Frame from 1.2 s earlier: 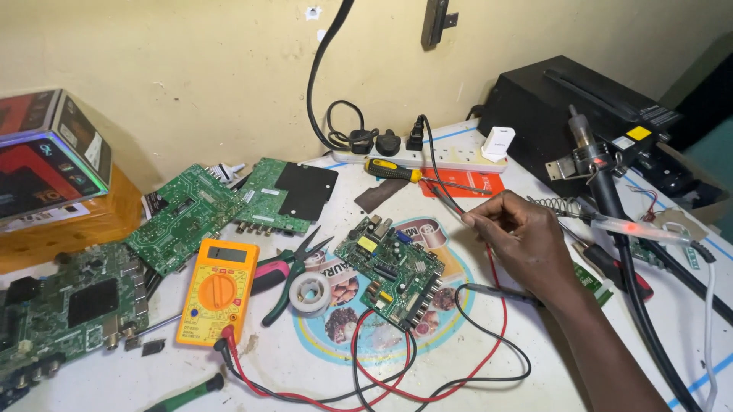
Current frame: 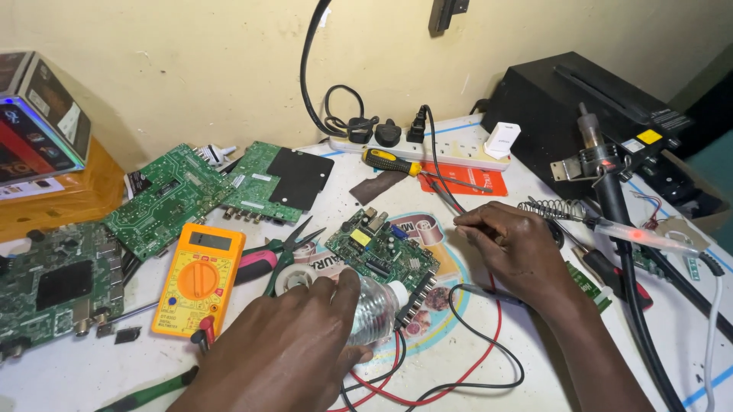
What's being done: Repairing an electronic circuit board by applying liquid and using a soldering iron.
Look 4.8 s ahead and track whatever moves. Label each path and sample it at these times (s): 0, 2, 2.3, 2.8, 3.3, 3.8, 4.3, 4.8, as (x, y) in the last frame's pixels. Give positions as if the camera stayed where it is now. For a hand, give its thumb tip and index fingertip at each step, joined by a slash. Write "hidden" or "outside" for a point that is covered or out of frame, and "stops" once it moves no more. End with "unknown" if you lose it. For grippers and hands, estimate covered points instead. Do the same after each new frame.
right hand: (464, 231)/(457, 224) (457, 240)/(441, 234) (449, 255)/(437, 249) (440, 257)/(433, 264) (440, 262)/(437, 256) (438, 271)/(425, 258) (440, 279)/(429, 259) (438, 265)/(435, 252)

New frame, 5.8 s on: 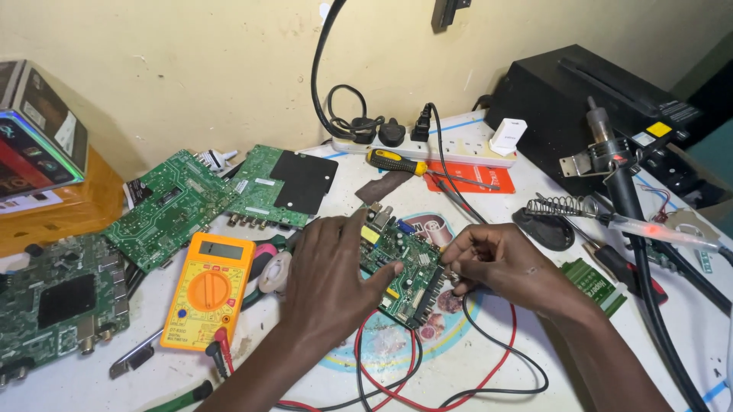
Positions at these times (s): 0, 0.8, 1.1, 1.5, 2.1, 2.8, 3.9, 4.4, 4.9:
green circuit board with yellow transformer: (403, 268) (383, 246) (389, 251) (391, 250) (394, 250) (395, 250) (391, 289) (414, 304) (413, 300)
soldering iron with translucent handle: (648, 229) (648, 229) (648, 229) (648, 229) (648, 229) (648, 229) (652, 228) (621, 240) (425, 211)
left hand: (398, 267)/(363, 213) (362, 258)/(314, 226) (375, 257)/(340, 218) (397, 256)/(366, 219) (398, 270)/(378, 245) (401, 264)/(373, 249) (384, 282)/(349, 235) (389, 254)/(369, 245) (392, 227)/(373, 208)
right hand: (453, 261)/(445, 266) (448, 234)/(446, 252) (459, 231)/(453, 250) (464, 230)/(461, 249) (465, 229)/(463, 248) (459, 236)/(451, 241) (676, 238)/(661, 230) (595, 220)/(626, 223) (413, 211)/(415, 202)

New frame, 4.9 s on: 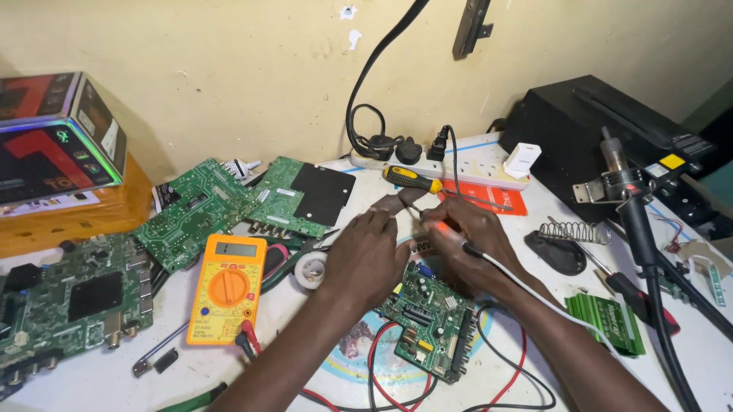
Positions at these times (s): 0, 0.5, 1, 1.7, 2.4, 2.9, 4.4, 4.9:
green circuit board with yellow transformer: (429, 317) (429, 317) (436, 321) (464, 248) (411, 239) (408, 238) (385, 223) (385, 223)
soldering iron with translucent handle: (444, 230) (509, 236) (501, 318) (543, 300) (510, 263) (508, 271) (544, 301) (535, 300)
left hand: (410, 244)/(391, 225) (407, 246)/(390, 227) (452, 356)/(425, 280) (410, 254)/(407, 245) (424, 286)/(402, 259) (428, 282)/(394, 249) (404, 263)/(357, 226) (402, 263)/(358, 234)
right hand: (433, 229)/(434, 221) (487, 239)/(482, 225) (476, 344)/(459, 291) (478, 288)/(504, 269) (462, 285)/(483, 245) (457, 290)/(483, 256) (533, 295)/(520, 281) (522, 291)/(509, 281)

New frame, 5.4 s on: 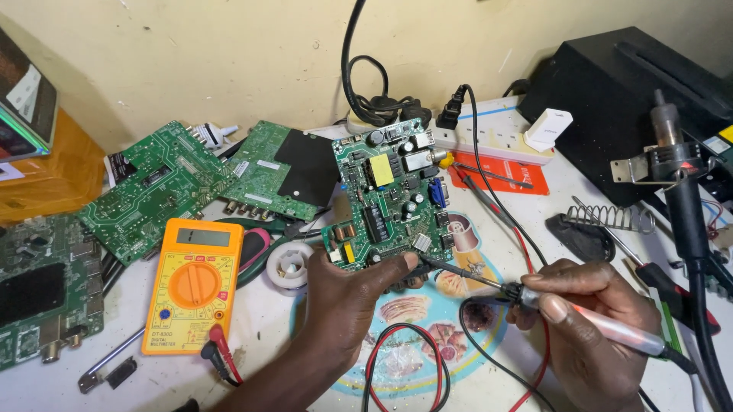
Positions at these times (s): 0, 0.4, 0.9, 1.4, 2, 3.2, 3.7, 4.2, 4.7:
green circuit board with yellow transformer: (388, 201) (390, 202) (391, 202) (393, 200) (393, 201) (396, 201) (399, 204) (394, 201) (433, 274)
soldering iron with translucent handle: (573, 312) (566, 322) (560, 334) (562, 331) (561, 332) (566, 337) (568, 341) (549, 262) (528, 223)
left hand: (409, 254)/(346, 212) (409, 255)/(344, 220) (407, 256)/(330, 228) (408, 254)/(322, 230) (410, 256)/(348, 219) (413, 256)/(345, 224) (414, 258)/(353, 225) (423, 256)/(331, 243) (469, 320)/(461, 243)
right hand: (553, 303)/(537, 282) (538, 314)/(534, 291) (528, 326)/(524, 297) (535, 328)/(528, 296) (535, 331)/(526, 296) (535, 333)/(526, 299) (535, 335)/(524, 305) (497, 264)/(503, 224) (474, 245)/(491, 198)

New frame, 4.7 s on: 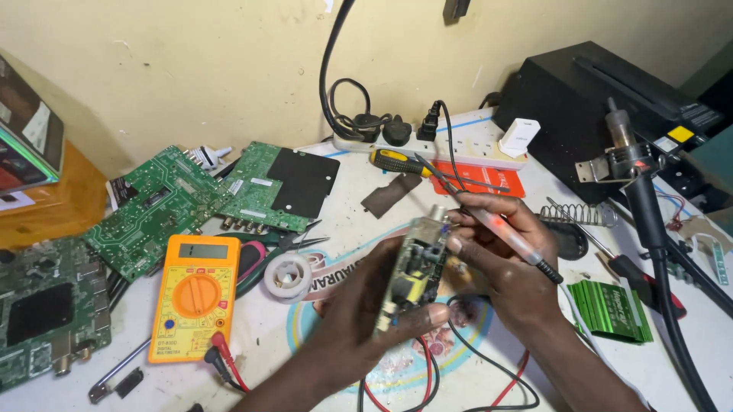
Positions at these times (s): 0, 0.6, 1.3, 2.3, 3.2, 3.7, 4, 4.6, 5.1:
green circuit board with yellow transformer: (415, 275) (349, 238) stops
soldering iron with translucent handle: (497, 224) (514, 304) (469, 307) (462, 309) stops
left hand: (444, 311)/(438, 245) (396, 254)/(392, 264) (393, 251)/(389, 249) (391, 254)/(390, 261) (392, 253)/(389, 253) (392, 251)/(390, 248) (389, 255)/(389, 246) (390, 257)/(387, 249) (391, 255)/(387, 253)
right hand: (451, 246)/(464, 204) (480, 288)/(482, 257) (440, 285)/(456, 283) (433, 287)/(445, 285) stops

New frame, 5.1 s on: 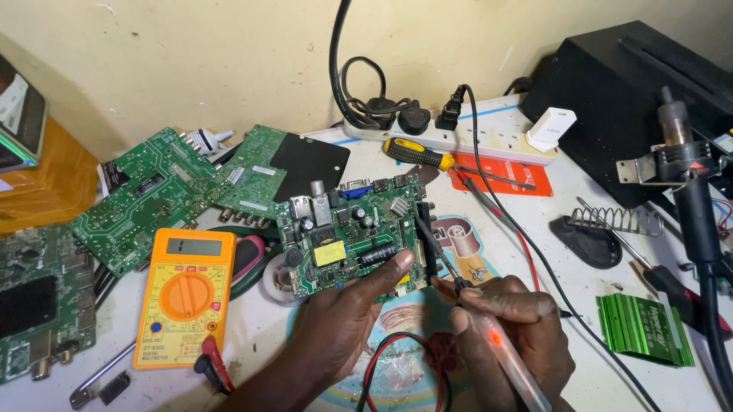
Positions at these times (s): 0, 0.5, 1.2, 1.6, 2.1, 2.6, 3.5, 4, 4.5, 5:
green circuit board with yellow transformer: (355, 237) (359, 239) (362, 243) (364, 243) (364, 243) (365, 244) (368, 249) (371, 252) stops
soldering iron with translucent handle: (493, 334) (514, 346) (511, 344) (523, 336) (530, 329) (546, 327) (558, 322) (573, 320) (575, 316) (589, 318)
left hand: (405, 263)/(399, 257) (390, 307)/(404, 262) (413, 269)/(349, 306) (412, 272)/(354, 304) (406, 278)/(386, 268) (396, 292)/(393, 271) (417, 277)/(409, 271) (418, 282)/(411, 265) (420, 283)/(413, 264) (420, 288)/(418, 267)
right hand: (462, 313)/(472, 307) (472, 316)/(491, 307) (472, 319)/(489, 313) (485, 321)/(492, 309) (491, 312)/(503, 300) (508, 304)/(522, 288) (519, 305)/(530, 287) (532, 302)/(540, 284) (536, 301)/(543, 280) (550, 300)/(556, 281)

